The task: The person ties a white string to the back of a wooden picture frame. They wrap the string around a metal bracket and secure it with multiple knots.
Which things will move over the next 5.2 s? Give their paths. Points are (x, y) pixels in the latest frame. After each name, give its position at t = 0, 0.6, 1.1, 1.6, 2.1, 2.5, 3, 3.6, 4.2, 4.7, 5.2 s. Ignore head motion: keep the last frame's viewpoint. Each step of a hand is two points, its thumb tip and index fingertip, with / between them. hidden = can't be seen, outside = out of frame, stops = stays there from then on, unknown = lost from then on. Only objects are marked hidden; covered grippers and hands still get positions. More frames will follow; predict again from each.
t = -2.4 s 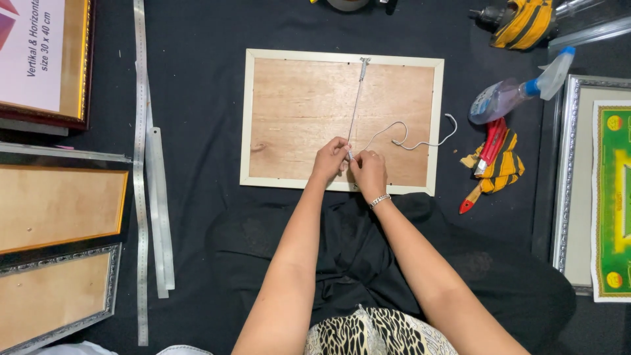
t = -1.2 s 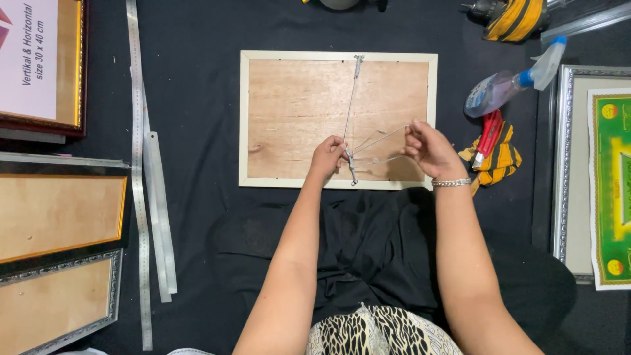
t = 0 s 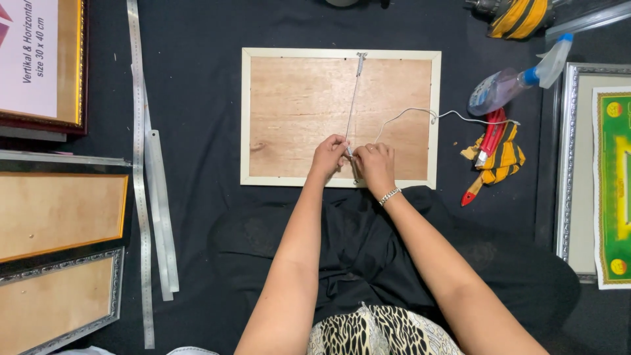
right hand: (355, 158)/(356, 157) (355, 155)/(360, 154) (355, 155)/(357, 156) (355, 160)/(351, 158) (346, 167)/(350, 165) (352, 158)/(355, 160) (352, 160)/(354, 164) (406, 137)/(407, 148) (433, 119)/(434, 125) (432, 118)/(440, 109) (351, 160)/(354, 159)

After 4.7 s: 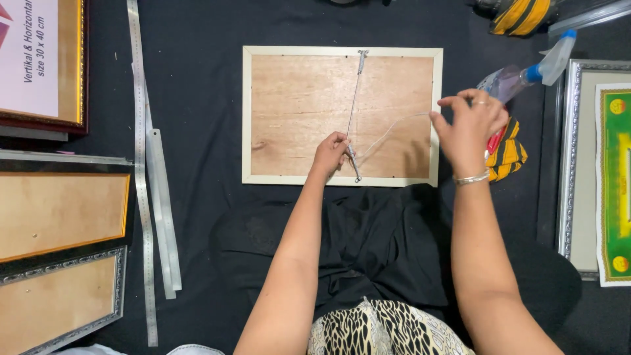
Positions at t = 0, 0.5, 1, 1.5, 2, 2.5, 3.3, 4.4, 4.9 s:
left hand: (347, 142)/(349, 141) (347, 142)/(349, 140) (346, 142)/(348, 140) (347, 141)/(349, 139) (347, 140)/(349, 138) (349, 141)/(350, 139) (349, 143)/(352, 144) (356, 152)/(354, 154) (351, 151)/(350, 151)
right hand: (435, 114)/(444, 106) (353, 157)/(356, 156) (353, 152)/(360, 153) (354, 153)/(360, 154) (353, 153)/(353, 152) (346, 164)/(351, 159) (348, 158)/(352, 156) (358, 159)/(359, 159) (390, 135)/(390, 141)

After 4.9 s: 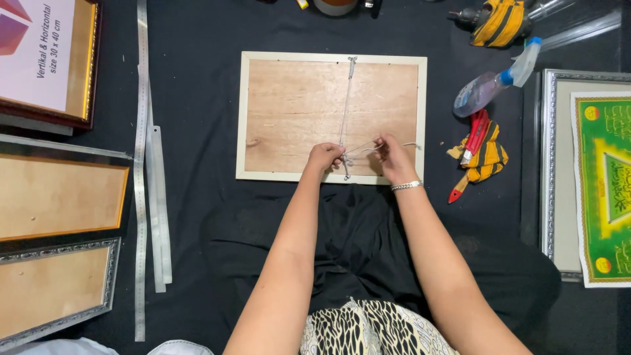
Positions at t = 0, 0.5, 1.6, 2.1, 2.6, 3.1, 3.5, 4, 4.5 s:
white string: (347, 154) (347, 154) (347, 155) (354, 155) (353, 160) (355, 165) (362, 165) stops
left hand: (344, 150)/(343, 151) (344, 152)/(344, 151) (344, 150)/(345, 151) (354, 149)/(354, 150) (356, 149)/(356, 150) (356, 154)/(357, 155) (361, 159)/(362, 159) (360, 153)/(362, 154) (361, 152)/(362, 153)
right hand: (380, 133)/(380, 139) (389, 127)/(389, 136) (349, 181)/(351, 178) (351, 185)/(347, 186) (361, 187)/(359, 191) (361, 200)/(357, 207) (368, 175)/(366, 155) (346, 206)/(350, 204) (344, 213)/(353, 223)

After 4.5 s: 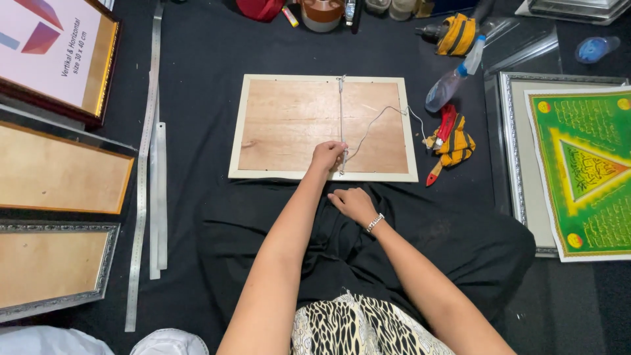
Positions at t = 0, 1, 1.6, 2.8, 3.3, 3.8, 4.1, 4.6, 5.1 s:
right hand: (331, 195)/(340, 206) (349, 146)/(350, 146) (347, 145)/(350, 146) (345, 147)/(349, 147) (347, 148)/(352, 150) (347, 152)/(349, 152) (340, 161)/(343, 156) (338, 161)/(344, 155) (343, 153)/(344, 153)

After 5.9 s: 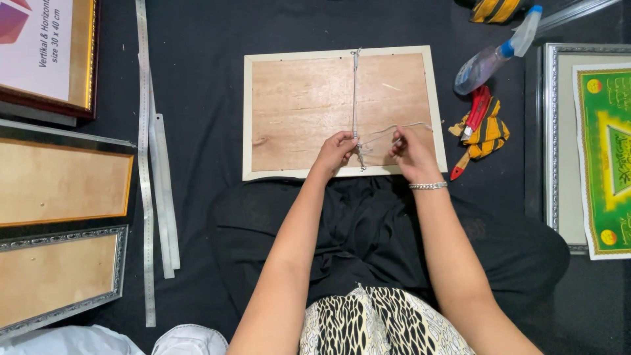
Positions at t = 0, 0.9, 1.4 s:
right hand: (397, 126)/(395, 135) (403, 129)/(412, 110) (363, 147)/(366, 148)

